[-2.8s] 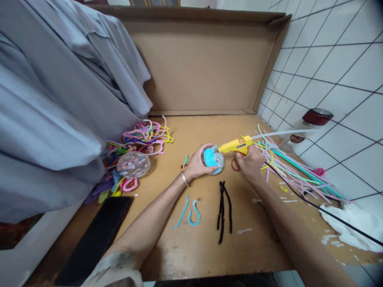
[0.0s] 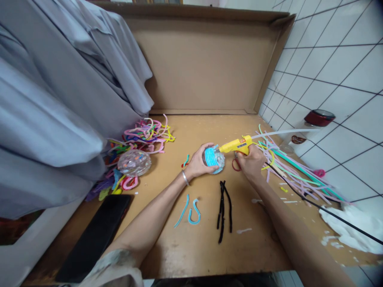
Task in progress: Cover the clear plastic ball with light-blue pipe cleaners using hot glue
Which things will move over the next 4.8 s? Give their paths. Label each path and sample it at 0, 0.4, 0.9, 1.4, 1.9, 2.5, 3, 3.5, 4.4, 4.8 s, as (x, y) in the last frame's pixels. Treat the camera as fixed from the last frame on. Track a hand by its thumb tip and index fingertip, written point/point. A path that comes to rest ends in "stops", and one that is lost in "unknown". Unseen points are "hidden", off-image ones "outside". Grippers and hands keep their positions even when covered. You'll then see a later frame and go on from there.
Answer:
yellow hot glue gun: (238, 145) (239, 145) (239, 144) (240, 144) (240, 144) (239, 144) (237, 144) (237, 143) (246, 155) (246, 158)
right hand: (239, 152)/(243, 152) (240, 151)/(243, 152) (240, 151)/(244, 152) (240, 151)/(243, 152) (240, 151)/(244, 151) (239, 151)/(243, 152) (237, 152)/(241, 152) (236, 151)/(240, 153) (245, 159)/(255, 158) (244, 161)/(256, 160)

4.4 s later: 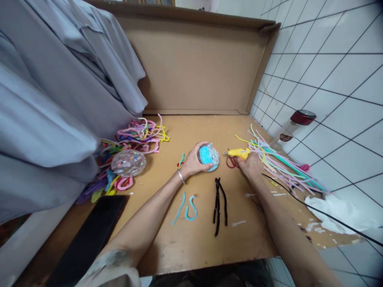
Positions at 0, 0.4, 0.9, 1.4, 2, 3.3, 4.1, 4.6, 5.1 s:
yellow hot glue gun: (239, 153) (239, 155) (241, 157) (245, 159) stops
right hand: (238, 157)/(248, 156) (237, 159)/(248, 157) (224, 145)/(220, 144) (216, 147)/(211, 149) (214, 152)/(213, 151) stops

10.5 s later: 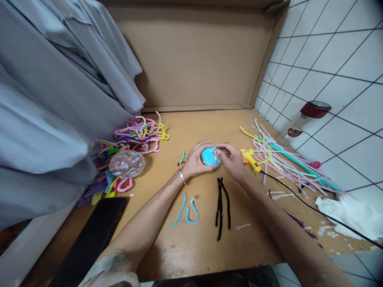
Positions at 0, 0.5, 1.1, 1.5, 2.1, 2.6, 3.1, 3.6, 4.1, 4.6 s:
yellow hot glue gun: (248, 157) (248, 157) (248, 157) (248, 157) (241, 153) (245, 141) (235, 140) stops
right hand: (217, 150)/(214, 148) (216, 151)/(212, 155) (219, 149)/(214, 151) (220, 154)/(211, 153) (239, 156)/(249, 157) (243, 147)/(250, 146) (233, 146)/(240, 147) stops

